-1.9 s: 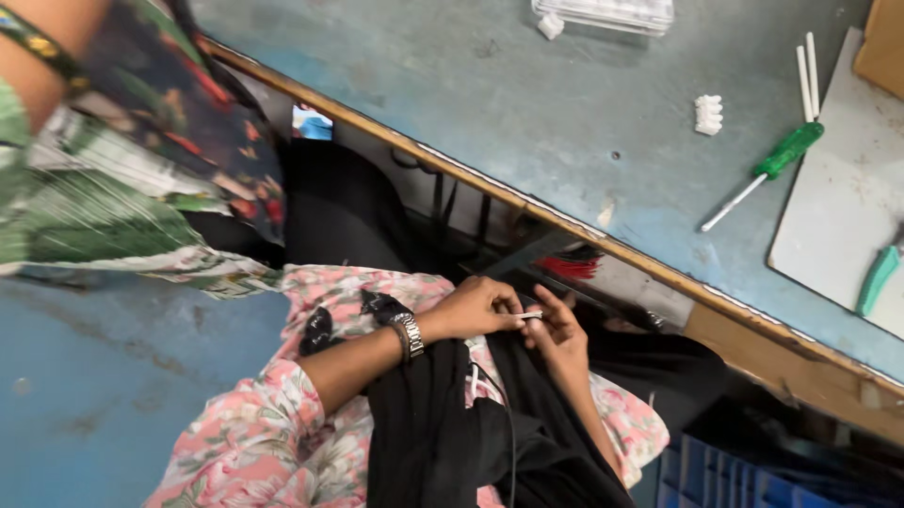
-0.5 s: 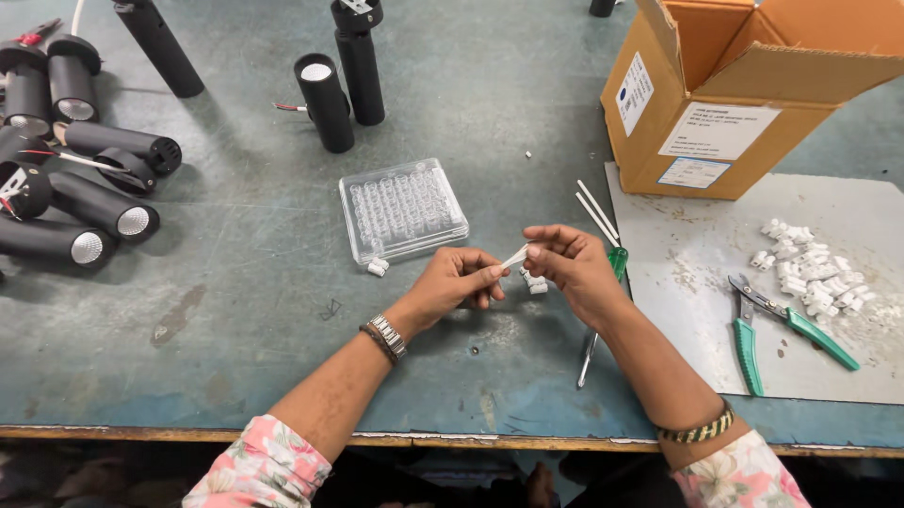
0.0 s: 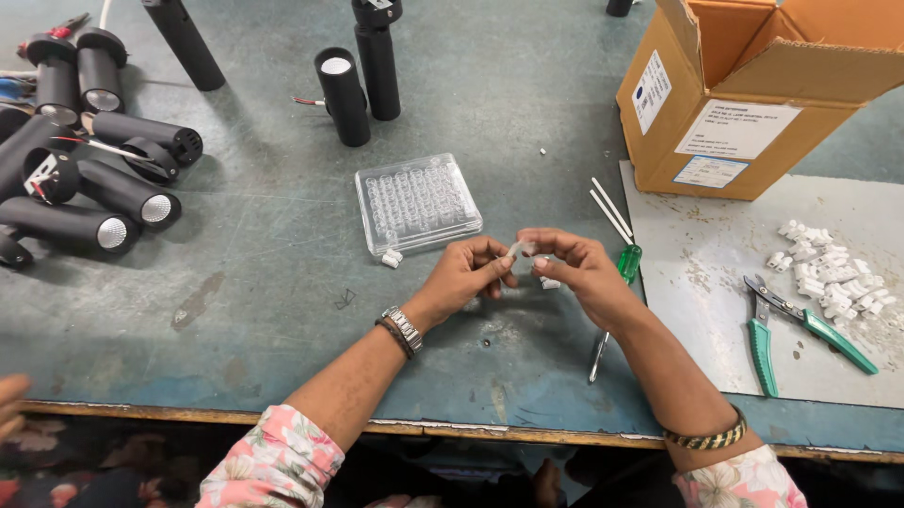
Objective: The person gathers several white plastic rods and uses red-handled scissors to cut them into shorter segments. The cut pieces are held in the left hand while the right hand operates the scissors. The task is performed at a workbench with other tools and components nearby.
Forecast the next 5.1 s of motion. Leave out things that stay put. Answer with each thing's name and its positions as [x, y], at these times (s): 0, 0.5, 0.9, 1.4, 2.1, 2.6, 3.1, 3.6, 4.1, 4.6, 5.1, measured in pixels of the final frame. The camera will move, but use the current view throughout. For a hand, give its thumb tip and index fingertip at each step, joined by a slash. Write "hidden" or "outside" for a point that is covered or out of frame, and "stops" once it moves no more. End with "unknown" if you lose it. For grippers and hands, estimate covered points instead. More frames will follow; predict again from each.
white plastic rod split into thin strips: [514, 251] [522, 252] [522, 257] [528, 262] [529, 276] [551, 272] [558, 272] [573, 257] [553, 267] [549, 260] [555, 259]
left hand: [508, 261]/[513, 261] [514, 269]/[517, 269] [517, 274]/[520, 274] [520, 280]/[521, 278] [525, 291]/[519, 284] [531, 296]/[534, 291] [535, 293]/[539, 289] [546, 294]/[542, 290] [556, 295]/[553, 299] [555, 282]/[553, 275] [554, 292]/[559, 270]
right hand: [537, 265]/[525, 242] [544, 273]/[536, 272] [554, 273]/[540, 246] [550, 286]/[540, 290] [539, 294]/[528, 278] [556, 275]/[555, 269] [555, 286]/[551, 268] [572, 267]/[566, 259] [562, 282]/[577, 228] [547, 276]/[550, 233] [540, 268]/[542, 269]

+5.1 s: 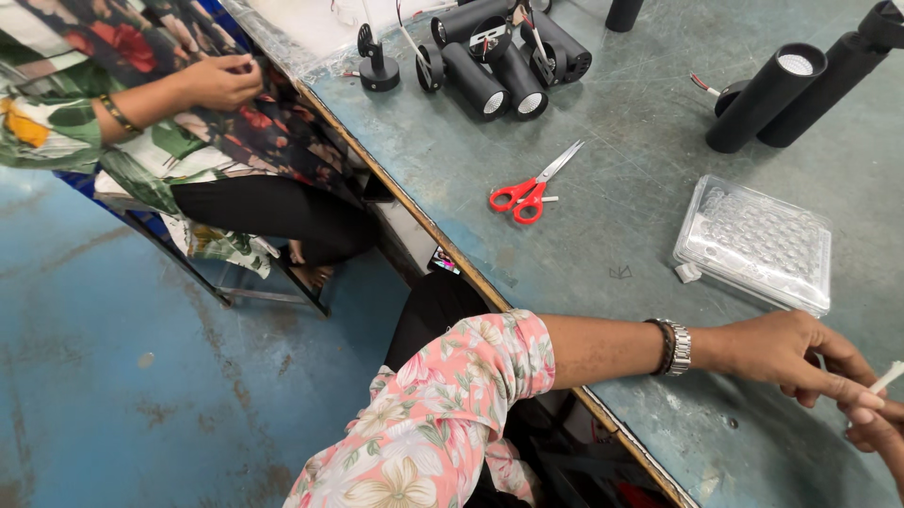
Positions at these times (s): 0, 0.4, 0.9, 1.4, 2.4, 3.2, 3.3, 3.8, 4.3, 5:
white plastic rod split into thin strips: [880, 384] [879, 383] [873, 384] [867, 337] [838, 314] [815, 302] [814, 298] [801, 282] [805, 294] [747, 184]
red-handled scissors: [537, 183] [537, 183] [537, 183] [537, 183] [533, 162] outside outside [793, 317] [798, 332] [764, 373]
left hand: [881, 411]/[894, 398] [879, 418]/[886, 404] [875, 419]/[871, 407] [872, 368]/[852, 361] [848, 339]/[837, 328] [817, 297]/[818, 316] [807, 299]/[812, 316] [801, 280]/[803, 285] [801, 295]/[803, 300] [738, 185]/[751, 188]
right hand: [832, 377]/[823, 381] [824, 376]/[817, 380] [835, 393]/[839, 408] outside [529, 197]/[525, 183] outside outside [774, 364]/[813, 373] [793, 372]/[825, 371] [809, 448]/[728, 439]

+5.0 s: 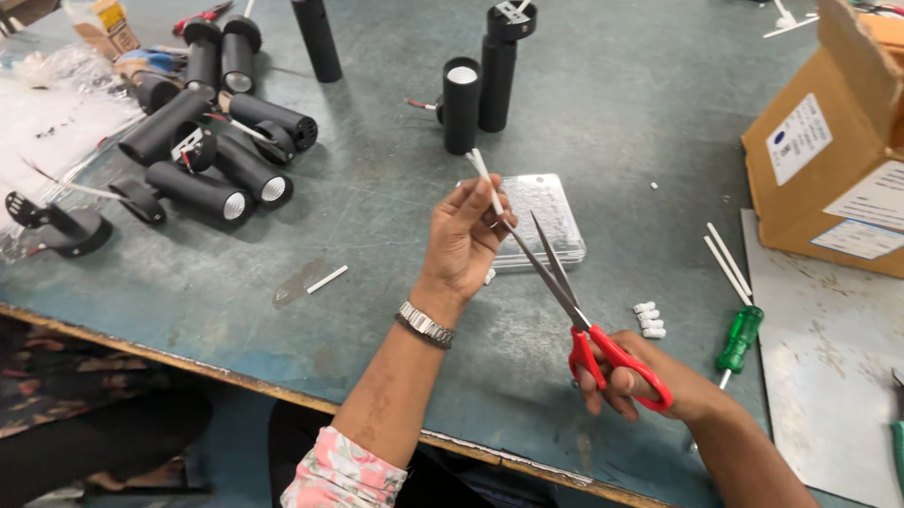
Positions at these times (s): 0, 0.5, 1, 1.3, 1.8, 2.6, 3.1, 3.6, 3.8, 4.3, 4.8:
white plastic rod split into thin strips: [487, 182] [495, 186] [558, 287] [597, 436] [604, 486] [607, 496] stops
red-handled scissors: [582, 327] [584, 323] [607, 405] outside outside outside outside outside outside outside outside
left hand: [481, 187]/[493, 184] [493, 192]/[503, 187] [551, 285]/[561, 286] [591, 454]/[605, 451] [600, 497]/[616, 501] outside outside outside outside outside outside
right hand: [635, 378]/[593, 390] [630, 373]/[595, 385] [626, 488]/[588, 435] outside outside outside outside outside outside outside outside

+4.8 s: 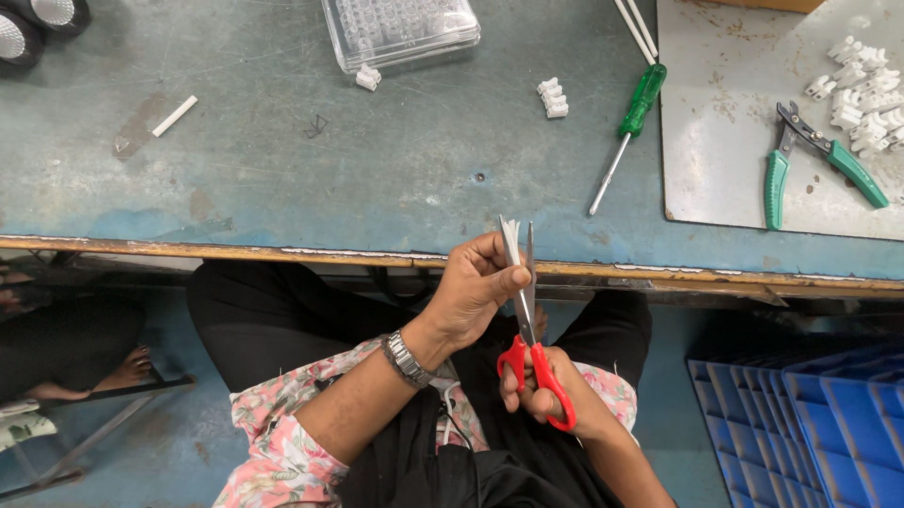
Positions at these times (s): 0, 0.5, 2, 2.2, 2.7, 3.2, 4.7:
left hand: [524, 272]/[516, 268] [515, 268]/[526, 266] [511, 268]/[521, 267] [512, 270]/[522, 269] [509, 268]/[521, 268] [512, 269]/[521, 271] [511, 283]/[521, 286]

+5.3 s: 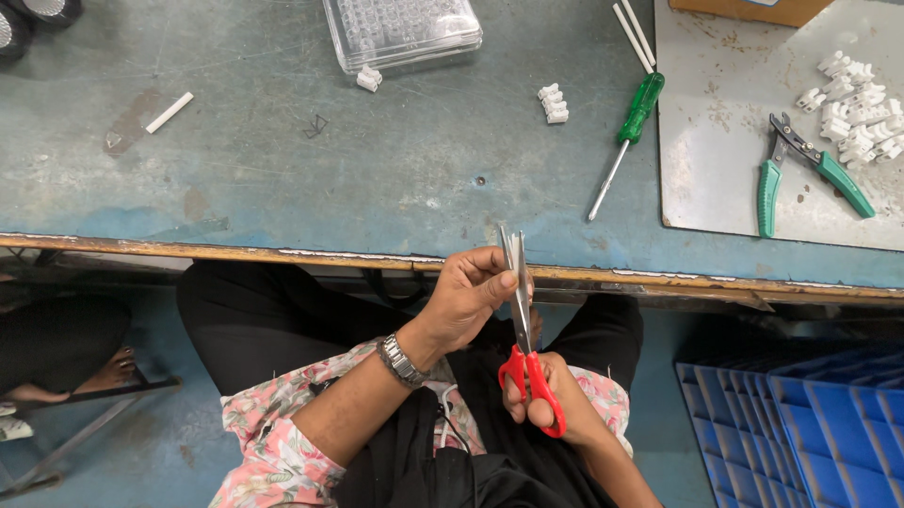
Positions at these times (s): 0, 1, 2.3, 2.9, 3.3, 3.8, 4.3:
right hand: [513, 400]/[520, 400] [555, 414]/[510, 399] [535, 406]/[514, 396] [511, 406]/[515, 399] [540, 417]/[515, 402] stops

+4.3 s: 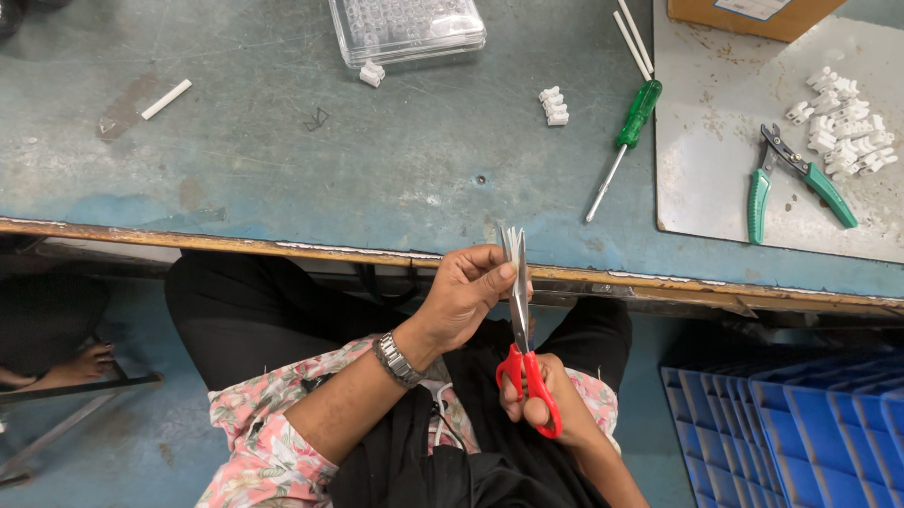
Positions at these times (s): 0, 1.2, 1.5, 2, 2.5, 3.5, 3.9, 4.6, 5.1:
white plastic rod split into thin strips: [514, 261] [518, 262] [515, 261] [513, 259] [503, 260] [495, 261] [494, 258] [493, 251] [474, 202]
red-handled scissors: [521, 346] [523, 345] [521, 344] [520, 343] [512, 344] [502, 345] [499, 345] [505, 346] [510, 345]
left hand: [508, 270]/[520, 276] [511, 272]/[524, 276] [503, 270]/[520, 271] [506, 272]/[519, 270] [496, 272]/[510, 269] [493, 273]/[506, 271] [491, 272]/[506, 270] [489, 264]/[507, 258] [470, 219]/[482, 209]
right hand: [534, 410]/[515, 397] [535, 410]/[514, 397] [534, 409]/[514, 396] [521, 402]/[515, 397] [526, 409]/[508, 399] [511, 411]/[502, 401] [490, 402]/[501, 400] [517, 408]/[496, 395] [517, 403]/[500, 396]

